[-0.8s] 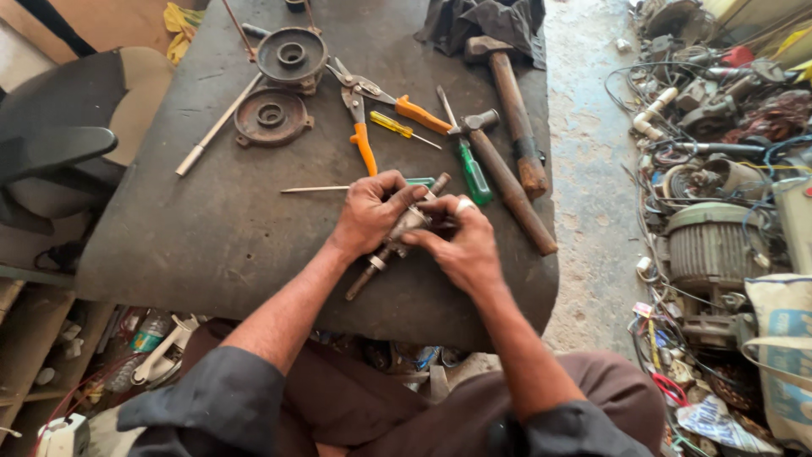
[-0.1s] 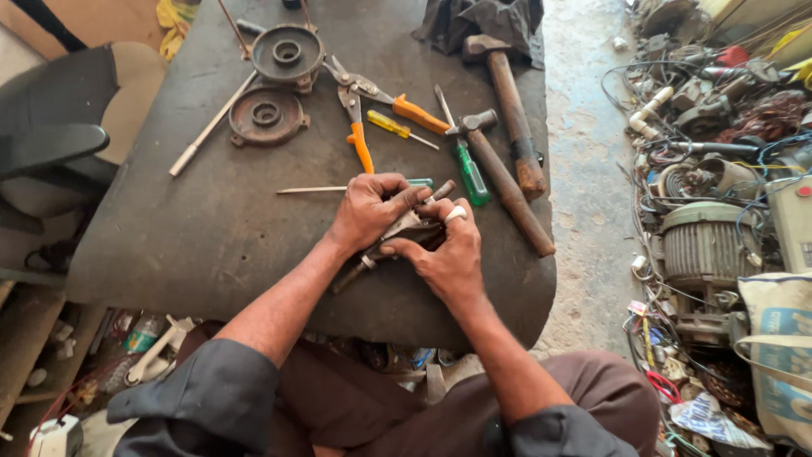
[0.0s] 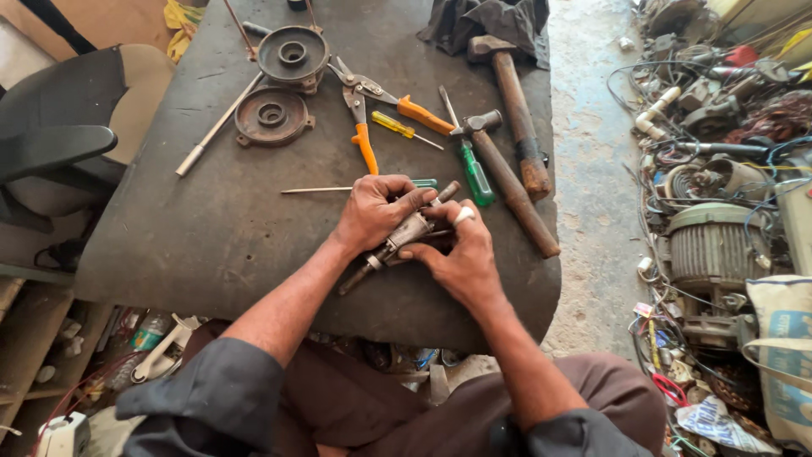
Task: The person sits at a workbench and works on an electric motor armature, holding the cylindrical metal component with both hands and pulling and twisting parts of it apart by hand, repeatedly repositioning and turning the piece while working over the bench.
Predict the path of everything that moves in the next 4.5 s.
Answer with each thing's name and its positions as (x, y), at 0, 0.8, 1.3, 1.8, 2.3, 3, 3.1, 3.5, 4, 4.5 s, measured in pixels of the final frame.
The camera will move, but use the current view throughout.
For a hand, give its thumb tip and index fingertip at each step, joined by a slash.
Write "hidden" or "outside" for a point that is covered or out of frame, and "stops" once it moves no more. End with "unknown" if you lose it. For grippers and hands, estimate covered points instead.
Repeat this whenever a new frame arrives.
right hand: (395, 250)/(420, 217) (401, 242)/(427, 214) (404, 234)/(429, 214) (406, 232)/(427, 215) (405, 221)/(426, 209) (420, 223)/(427, 235) (409, 234)/(416, 237) (415, 231)/(422, 239) stops

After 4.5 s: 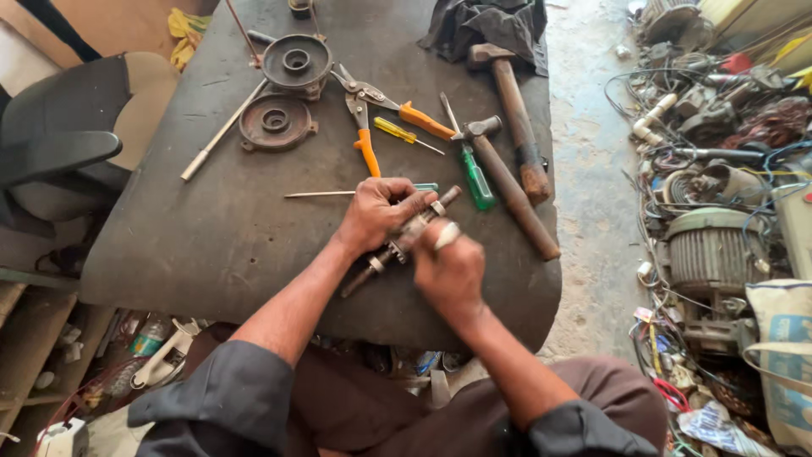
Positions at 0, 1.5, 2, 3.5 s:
right hand: (418, 233)/(426, 239) (416, 235)/(424, 241) (403, 245)/(419, 249) (463, 217)/(468, 213)

